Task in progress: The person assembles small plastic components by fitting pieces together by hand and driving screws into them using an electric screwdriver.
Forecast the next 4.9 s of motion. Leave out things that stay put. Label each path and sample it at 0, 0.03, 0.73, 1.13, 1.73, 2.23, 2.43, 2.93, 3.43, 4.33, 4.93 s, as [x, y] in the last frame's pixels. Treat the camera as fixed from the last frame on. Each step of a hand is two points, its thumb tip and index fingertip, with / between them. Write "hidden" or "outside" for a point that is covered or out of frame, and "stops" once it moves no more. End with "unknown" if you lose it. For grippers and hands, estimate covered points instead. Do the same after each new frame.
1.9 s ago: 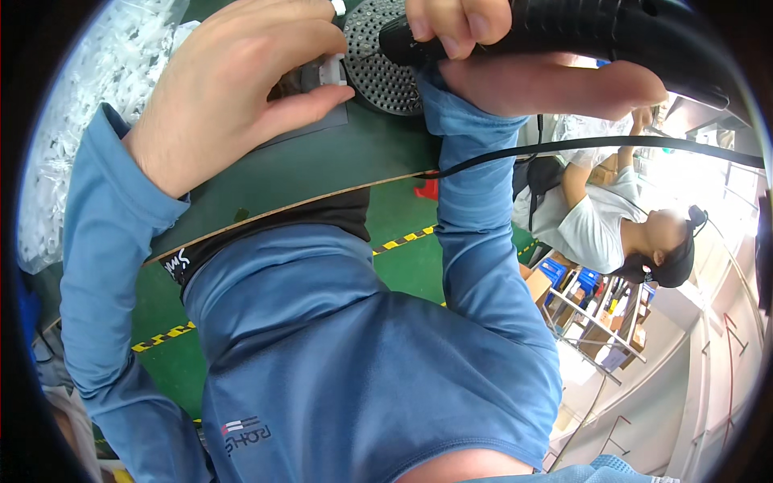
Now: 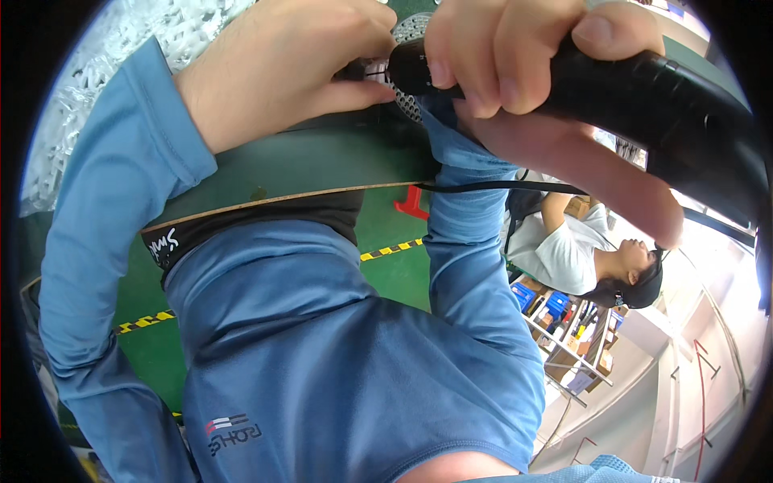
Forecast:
black electric screwdriver: [604, 91] [606, 94] [623, 91] [624, 86] [553, 22] [596, 28] [596, 28] [596, 28] [596, 28] [596, 28] hidden
white plastic bracket: hidden hidden hidden hidden outside outside outside outside outside [349, 4] [362, 16]
small white plastic cap: hidden hidden [330, 3] [330, 3] [330, 3] [330, 3] outside outside outside [352, 82] [363, 76]
right hand: [680, 242]/[689, 69] [674, 243]/[685, 76] [663, 178]/[675, 78] [641, 191]/[629, 35] [648, 89]/outside [342, 14]/[358, 10] [331, 7]/[351, 2] outside outside [355, 96]/[358, 73] [361, 91]/[376, 57]

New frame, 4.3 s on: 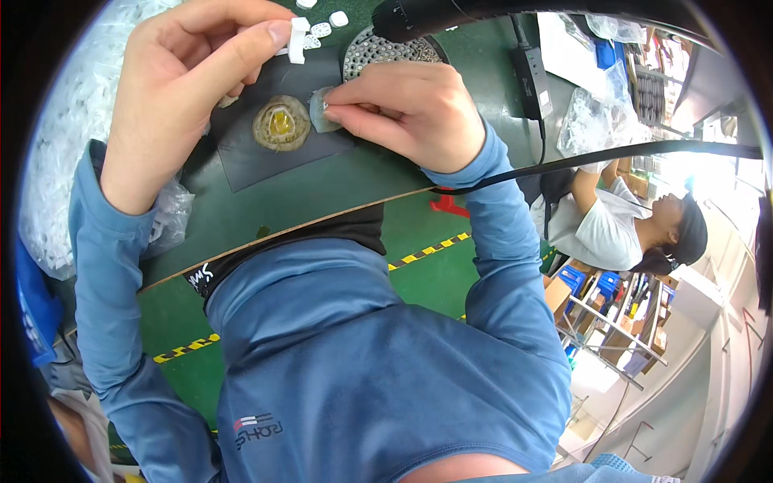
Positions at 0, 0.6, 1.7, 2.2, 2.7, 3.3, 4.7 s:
black electric screwdriver: [507, 5] hidden hidden hidden hidden [414, 63] [417, 58]
white plastic bracket: [298, 40] [308, 51] [349, 95] [324, 106] [324, 106] [320, 112] [328, 106]
left hand: [257, 39]/[273, 35] [285, 46]/[302, 48] [270, 50]/[280, 54] [260, 60]/[265, 57] [302, 136]/[312, 83] [297, 132]/[307, 89] [301, 126]/[310, 85]
right hand: [335, 122]/[332, 99] [336, 117]/[339, 82] [337, 125]/[333, 77] [339, 127]/[333, 77] unknown

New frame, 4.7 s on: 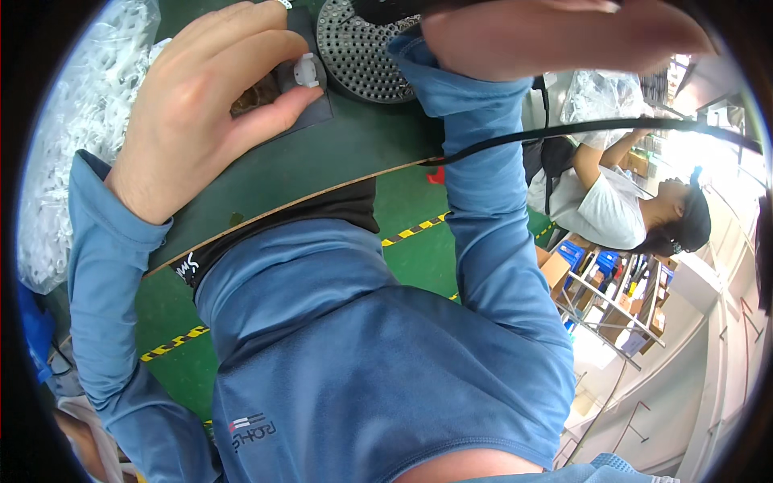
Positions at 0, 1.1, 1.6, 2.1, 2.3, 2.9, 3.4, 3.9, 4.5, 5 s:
black electric screwdriver: [411, 6] [581, 37] [560, 13] [576, 35] [589, 23] [551, 8] [601, 28] outside [585, 0] [596, 37]
white plastic bracket: [307, 70] [310, 68] [308, 69] [317, 69] [318, 69] [314, 62] [324, 59] [332, 54] [336, 54] [336, 64]
left hand: [277, 96]/[285, 48] [280, 93]/[299, 41] [303, 89]/[300, 54] [300, 89]/[318, 38] [284, 91]/[300, 41] [286, 89]/[300, 36] [323, 80]/[316, 41] [324, 74]/[319, 37] [323, 75]/[313, 46] [308, 93]/[322, 52]

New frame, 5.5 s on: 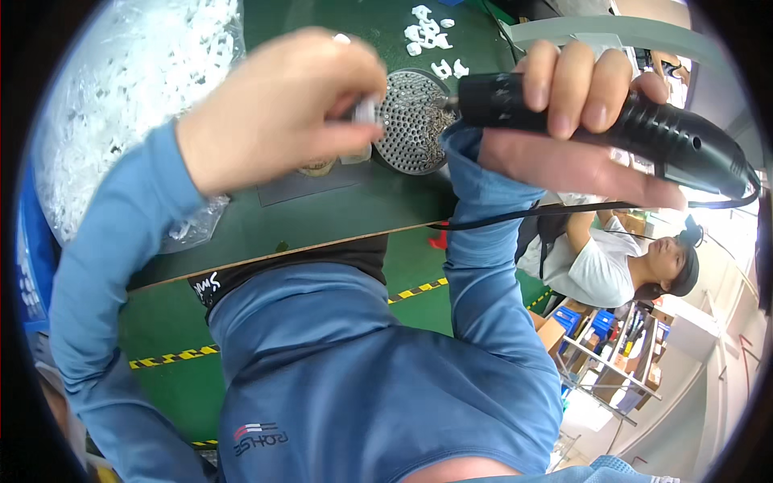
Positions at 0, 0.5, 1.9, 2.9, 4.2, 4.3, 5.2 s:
black electric screwdriver: [610, 115] [572, 60] [443, 44] [443, 44] [443, 44] [443, 44] hidden
white plastic bracket: hidden hidden hidden [297, 77] [387, 84] [389, 74] [356, 141]
small white plastic cap: [342, 39] [342, 39] [353, 132] [344, 140] [355, 142] [355, 142] hidden
left hand: [355, 126]/[365, 94] outside outside/[279, 7] [294, 72]/[276, 68] [367, 97]/[386, 103] [363, 88]/[382, 94] [320, 53]/[344, 41]
right hand: [675, 216]/[675, 96] [632, 147]/outside [353, 154]/[357, 121] [348, 142]/[354, 132] [375, 122]/[383, 102] [371, 109]/[379, 84] [356, 157]/[353, 121]

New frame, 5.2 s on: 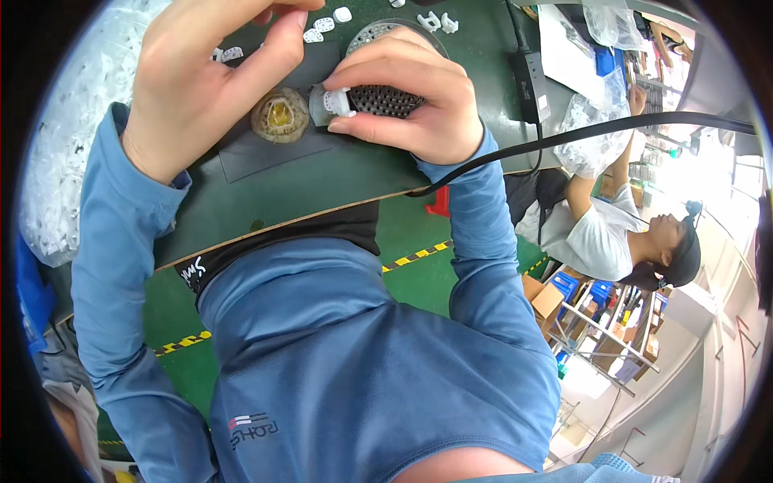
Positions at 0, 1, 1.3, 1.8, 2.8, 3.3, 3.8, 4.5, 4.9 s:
black electric screwdriver: hidden [437, 26] [552, 48] [521, 47] [568, 74] [547, 67] [557, 71] [564, 44] [557, 44]
left hand: [292, 7]/outside [320, 111]/[337, 75] [323, 110]/[340, 74] [316, 115]/[332, 79] [313, 112]/[340, 80] [327, 122]/[334, 84] [316, 112]/[337, 82] [323, 112]/[332, 77] [323, 115]/[334, 80]

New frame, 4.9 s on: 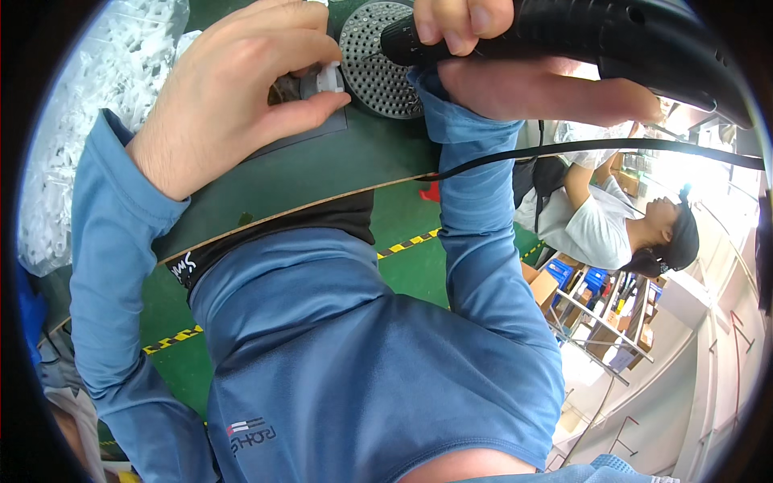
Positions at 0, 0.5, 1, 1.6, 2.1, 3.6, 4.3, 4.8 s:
black electric screwdriver: [568, 29] [616, 69] [584, 43] [594, 51] [539, 24] [632, 47] outside [581, 1]
small white plastic cap: hidden hidden hidden hidden hidden [281, 2] outside [348, 41]
left hand: [315, 98]/[327, 60] [318, 93]/[318, 60] [331, 96]/[315, 64] [333, 96]/[320, 63] [332, 90]/[327, 63] unknown

